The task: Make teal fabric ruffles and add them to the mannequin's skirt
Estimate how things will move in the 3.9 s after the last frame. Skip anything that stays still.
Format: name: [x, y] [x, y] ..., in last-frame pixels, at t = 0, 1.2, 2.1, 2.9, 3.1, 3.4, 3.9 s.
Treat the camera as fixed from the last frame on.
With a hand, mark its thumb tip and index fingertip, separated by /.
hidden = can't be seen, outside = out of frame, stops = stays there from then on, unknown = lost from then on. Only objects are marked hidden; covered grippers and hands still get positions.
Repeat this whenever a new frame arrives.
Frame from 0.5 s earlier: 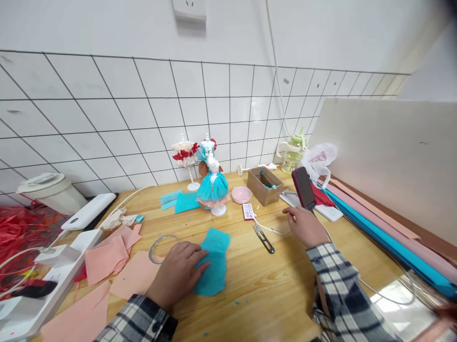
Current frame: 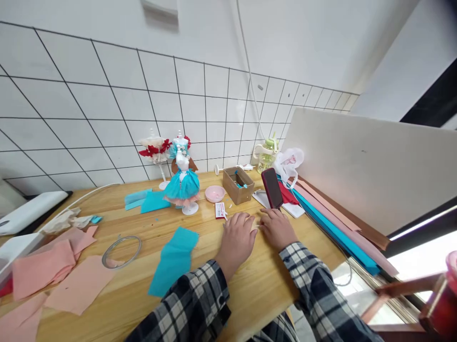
teal fabric piece: [175, 260] [175, 260] [175, 260] [177, 278] [171, 279] [176, 274] [170, 275]
long white tape strip: [256, 227] hidden [233, 227] [230, 234] stops
short white tape piece: hidden hidden hidden [177, 246] [182, 243] [198, 224] [199, 232]
left hand: [255, 231]/[257, 220] [241, 232]/[243, 234] [209, 261]/[215, 247] [157, 281]/[179, 265] [153, 270]/[158, 265] [159, 292]/[167, 285] [159, 270]/[165, 269]
right hand: [262, 225]/[261, 226] [248, 253]/[236, 252] [246, 230]/[239, 200] [179, 244]/[176, 245] [183, 242]/[177, 234] [201, 222]/[198, 213] [201, 228]/[202, 223]

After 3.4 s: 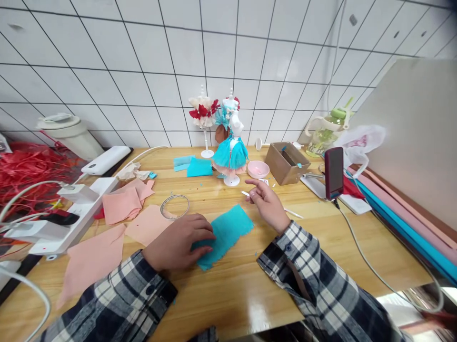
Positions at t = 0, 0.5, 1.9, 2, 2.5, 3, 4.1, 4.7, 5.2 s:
teal fabric piece: [224, 236] [220, 236] [215, 246] stops
short white tape piece: [246, 194] [249, 202] [216, 222] [215, 222] [216, 226] [213, 226] [217, 228] stops
left hand: [210, 248]/[216, 244] [212, 229]/[215, 229] [215, 228]/[216, 231] [215, 228]/[217, 232] [215, 230]/[219, 231] [214, 236]/[217, 241] [215, 232]/[219, 235] [213, 233]/[218, 235] [214, 235]/[219, 238]
right hand: [250, 192]/[245, 182] [253, 199]/[253, 194] [220, 225]/[217, 223] [220, 225]/[217, 223] [219, 229]/[216, 226] [218, 230]/[223, 234] [221, 227]/[219, 227] [219, 230]/[218, 229] [223, 229]/[219, 232]

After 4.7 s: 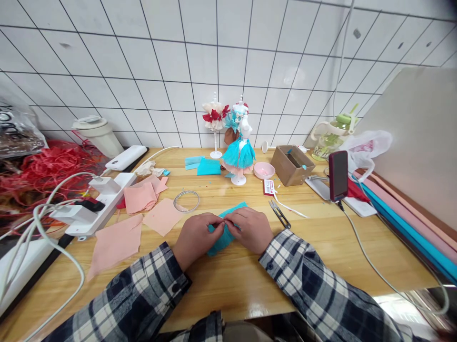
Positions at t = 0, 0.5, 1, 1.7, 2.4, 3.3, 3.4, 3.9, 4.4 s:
long white tape strip: [288, 208] [288, 208] [288, 208] [288, 208] [288, 208] [288, 208] [288, 208] [280, 200] [273, 193]
short white tape piece: [224, 220] [226, 221] [233, 214] [238, 209] [300, 152] hidden hidden hidden hidden
left hand: [222, 224]/[226, 227] [223, 226]/[227, 230] [226, 226]/[229, 230] [226, 227]/[227, 232] [224, 230]/[224, 234] [218, 225]/[216, 230] [219, 228]/[218, 232] [214, 209]/[215, 214] [266, 219]/[263, 212]
right hand: [227, 222]/[226, 222] [231, 222]/[227, 224] [241, 211]/[240, 212] [247, 208]/[246, 210] [302, 155]/[302, 157] [226, 221]/[219, 212] [226, 221]/[222, 214] [263, 187]/[259, 187] [276, 192]/[273, 192]

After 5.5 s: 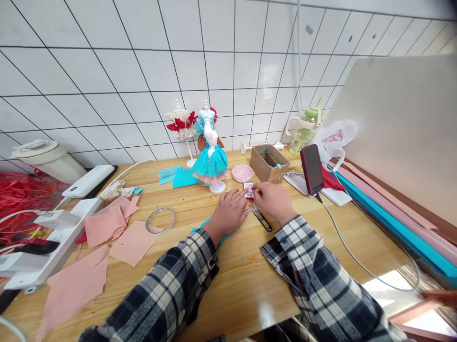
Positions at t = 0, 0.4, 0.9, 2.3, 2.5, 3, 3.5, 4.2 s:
teal fabric piece: [214, 231] [213, 231] [208, 229] [204, 220] [205, 219] [207, 219] [209, 220] [207, 223]
long white tape strip: [253, 197] [269, 211] stops
left hand: [249, 211]/[247, 209] [205, 203]/[211, 197] [203, 256]/[209, 242] [201, 249]/[202, 252] stops
right hand: [255, 191]/[254, 191] [225, 223]/[222, 218] [209, 226]/[209, 223] [210, 247]/[211, 246] [209, 245]/[212, 248] [208, 246]/[212, 246] [209, 243]/[213, 245] [211, 241]/[213, 244]

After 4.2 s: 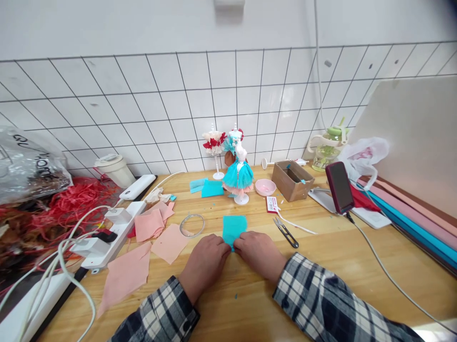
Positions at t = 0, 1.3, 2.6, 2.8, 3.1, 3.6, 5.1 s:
left hand: [229, 249]/[229, 255] [229, 245]/[232, 248] [231, 246]/[232, 250] [229, 245]/[233, 246] [230, 245]/[231, 249] [230, 245]/[233, 248] [227, 231]/[228, 226]
right hand: [238, 247]/[240, 250] [237, 244]/[239, 247] [237, 244]/[240, 246] [238, 243]/[242, 245] [238, 243]/[241, 246] [239, 242]/[242, 245] [232, 234]/[231, 234]

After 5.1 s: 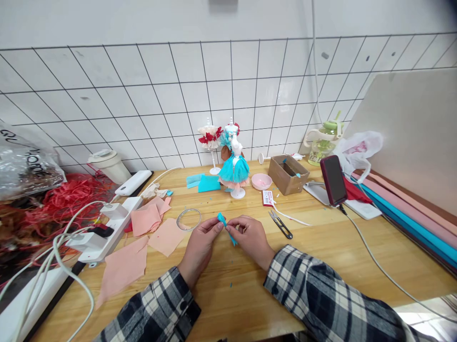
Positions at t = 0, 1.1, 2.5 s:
teal fabric piece: [226, 228] [223, 239] [217, 240]
left hand: [223, 224]/[223, 220] [225, 234]/[225, 232] [224, 238]/[229, 238]
right hand: [228, 227]/[227, 228] [227, 232]/[224, 216] [283, 202]/[283, 204]

